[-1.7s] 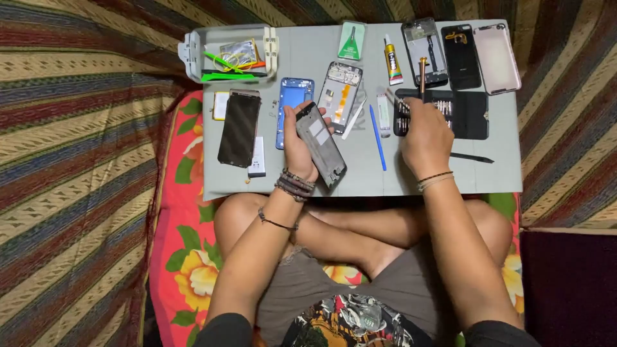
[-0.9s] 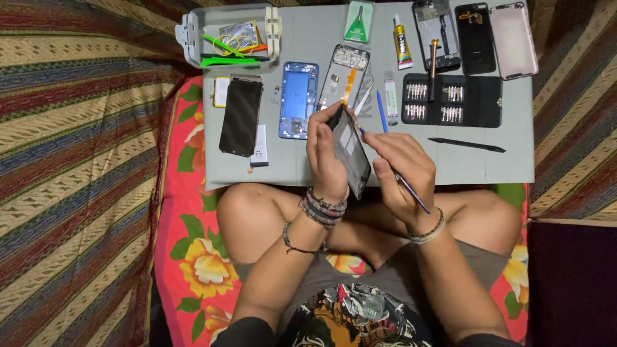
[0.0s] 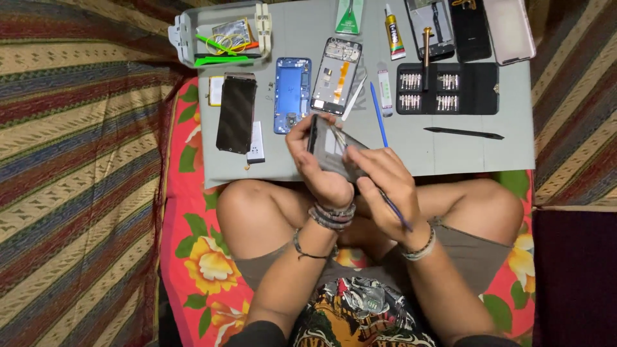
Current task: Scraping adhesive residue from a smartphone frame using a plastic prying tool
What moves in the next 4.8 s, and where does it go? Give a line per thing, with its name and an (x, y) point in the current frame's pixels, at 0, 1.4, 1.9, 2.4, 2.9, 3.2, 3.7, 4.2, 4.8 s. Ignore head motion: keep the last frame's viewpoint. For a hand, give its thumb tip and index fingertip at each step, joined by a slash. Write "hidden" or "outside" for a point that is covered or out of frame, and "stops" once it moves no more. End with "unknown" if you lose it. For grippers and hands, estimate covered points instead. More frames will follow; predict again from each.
grey smartphone frame with white stickers: (337, 154) (370, 141) (365, 141) (361, 145) (361, 146) (353, 144) (357, 146) (351, 147) (360, 147)
thin dark-handled brush: (371, 180) (380, 205) (401, 198) (412, 182) (405, 182) (408, 173) (396, 181) (419, 168) (409, 166)
left hand: (295, 154)/(310, 118) (337, 155)/(349, 152) (331, 158)/(346, 152) (329, 160)/(342, 160) (335, 160)/(347, 173) (327, 161)/(340, 174) (331, 162)/(341, 175) (320, 163)/(332, 173) (328, 163)/(340, 166)
right hand: (361, 173)/(346, 150) (361, 182)/(354, 168) (377, 172)/(369, 163) (392, 165)/(386, 155) (383, 164)/(371, 162) (398, 154)/(385, 152) (380, 164)/(369, 165) (409, 151)/(398, 149) (399, 160)/(396, 150)

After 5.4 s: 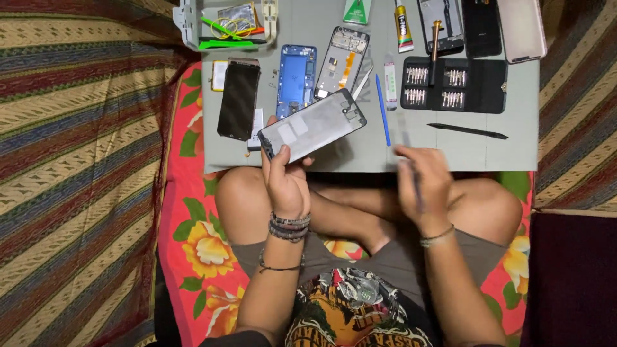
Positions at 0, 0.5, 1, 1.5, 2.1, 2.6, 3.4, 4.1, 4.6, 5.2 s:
grey smartphone frame with white stickers: (312, 127) (321, 141) (321, 138) (328, 139) (344, 147) (344, 155) (350, 170) (347, 177) stops
thin dark-handled brush: (413, 173) (369, 131) stops
blue plastic prying tool: (383, 111) (383, 111) (379, 105) (382, 113) (418, 148) (413, 174) (442, 163) (416, 165) (423, 166) (439, 175)
left hand: (286, 143)/(272, 118) (279, 151)/(291, 126) (272, 161)/(289, 128) (267, 149)/(280, 122) (275, 156)/(306, 124) (278, 171)/(312, 131) (294, 182)/(328, 141) (291, 191)/(325, 149) (286, 200)/(322, 150) (274, 207)/(313, 149)
right hand: (402, 159)/(397, 149) (373, 133)/(371, 125) (379, 130)/(386, 115) (398, 134)/(396, 117) (435, 173)/(432, 159) (430, 213)/(425, 182) (474, 171)/(459, 167) (445, 175)/(433, 171) (451, 175)/(440, 175) (466, 197)/(446, 192)

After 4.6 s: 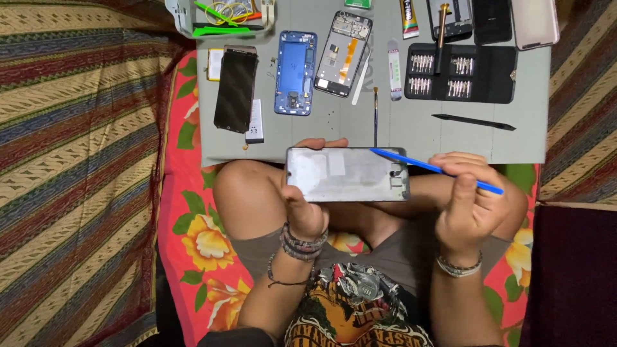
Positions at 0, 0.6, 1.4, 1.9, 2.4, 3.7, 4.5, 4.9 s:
grey smartphone frame with white stickers: (347, 174) (346, 171) (356, 169) (355, 166) (365, 170) (357, 171) (351, 167) (349, 165)
blue plastic prying tool: (437, 170) (451, 181) (386, 196) (381, 192) (384, 199) (400, 195) (421, 187) (454, 194)
left hand: (285, 197)/(324, 143) (273, 204)/(314, 142) (363, 231)/(329, 155) (369, 238)/(328, 151) (376, 246)/(342, 153) (359, 244)/(332, 161) (354, 241)/(325, 153) (322, 208)/(323, 144)
right hand: (460, 171)/(449, 170) (476, 194)/(454, 187) (384, 218)/(385, 210) (368, 213)/(375, 207) (366, 204)/(368, 189) (395, 191)/(377, 180) (416, 184)/(403, 177) (414, 213)/(453, 151)

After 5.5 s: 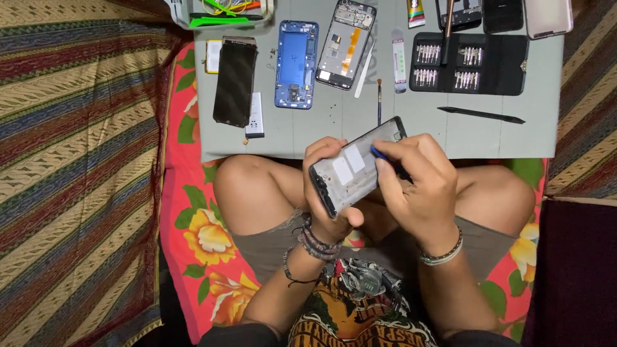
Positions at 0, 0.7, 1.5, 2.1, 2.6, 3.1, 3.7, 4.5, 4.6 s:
grey smartphone frame with white stickers: (359, 167) (363, 172) (357, 170) (351, 171) (347, 162) (341, 168) (345, 170) stops
blue plastic prying tool: (397, 167) (383, 159) (382, 163) (384, 149) (396, 150) (406, 158) (401, 159) (415, 164) (415, 163)
left hand: (364, 231)/(337, 149) (391, 248)/(355, 166) (373, 244)/(345, 160) (355, 245)/(336, 163) (284, 202)/(315, 138) (258, 197)/(310, 142) (267, 197)/(318, 144) (259, 189)/(317, 140) (260, 188)/(318, 140)
right hand: (380, 156)/(374, 144) (375, 154)/(370, 149) (370, 150)/(364, 148) (373, 141)/(368, 139) (383, 139)/(371, 139) (375, 138)/(364, 144) (372, 143)/(361, 148) (381, 146)/(370, 148) (382, 144)/(371, 147)

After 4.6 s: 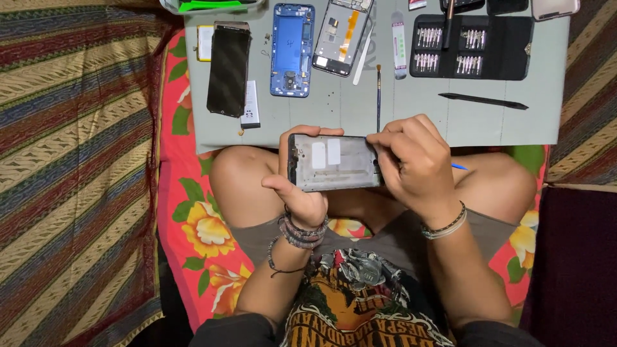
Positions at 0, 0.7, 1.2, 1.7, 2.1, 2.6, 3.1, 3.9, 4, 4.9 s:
grey smartphone frame with white stickers: (344, 163) (350, 162) (359, 166) (351, 166) (357, 172) (362, 173) (348, 166) (354, 157) (356, 159) (349, 154)
blue plastic prying tool: (416, 155) (415, 155) (399, 150) (436, 160) (422, 165) (420, 164) (397, 166) (376, 158) (378, 157) (385, 150)
left hand: (255, 184)/(315, 133) (265, 177)/(325, 131) (277, 167)/(333, 133) (263, 169)/(325, 132) (270, 189)/(331, 141) (282, 192)/(337, 144) (263, 176)/(321, 136) (337, 182)/(328, 154) (341, 184)/(331, 157) (329, 169)/(321, 143)
right hand: (382, 136)/(370, 139) (382, 135)/(370, 140) (385, 143)/(379, 144) (403, 146)/(391, 144) (389, 146)/(376, 149) (387, 147)/(375, 150) (397, 161)/(383, 162) (368, 152)/(358, 150) (370, 151)/(360, 149) (378, 140)/(367, 137)

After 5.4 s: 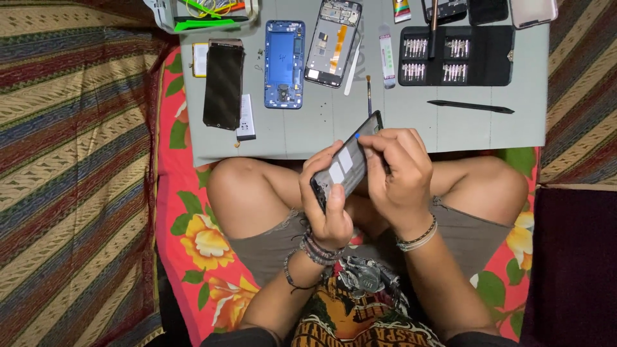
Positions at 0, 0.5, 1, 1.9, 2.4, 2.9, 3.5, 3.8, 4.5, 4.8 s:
grey smartphone frame with white stickers: (349, 162) (356, 161) (348, 154) (343, 147) (355, 144) (342, 142) (348, 144) (345, 139) (347, 142) (342, 136)
blue plastic prying tool: (377, 153) (382, 150) (387, 137) (441, 191) (476, 198) (417, 229) (401, 235) (400, 230) stops
left hand: (338, 181)/(334, 158) (351, 181)/(349, 157) (339, 171)/(335, 150) (302, 152)/(302, 124) (258, 145)/(318, 107) (238, 115)/(323, 97) (255, 98)/(339, 95) (252, 97)/(333, 91) (260, 102)/(336, 96) (252, 97)/(333, 92)
right hand: (371, 144)/(358, 142) (375, 141)/(364, 136) (379, 123)/(368, 119) (417, 163)/(424, 142) (415, 188)/(410, 176) (378, 203)/(376, 199) (370, 211)/(368, 205) (368, 210)/(366, 200) stops

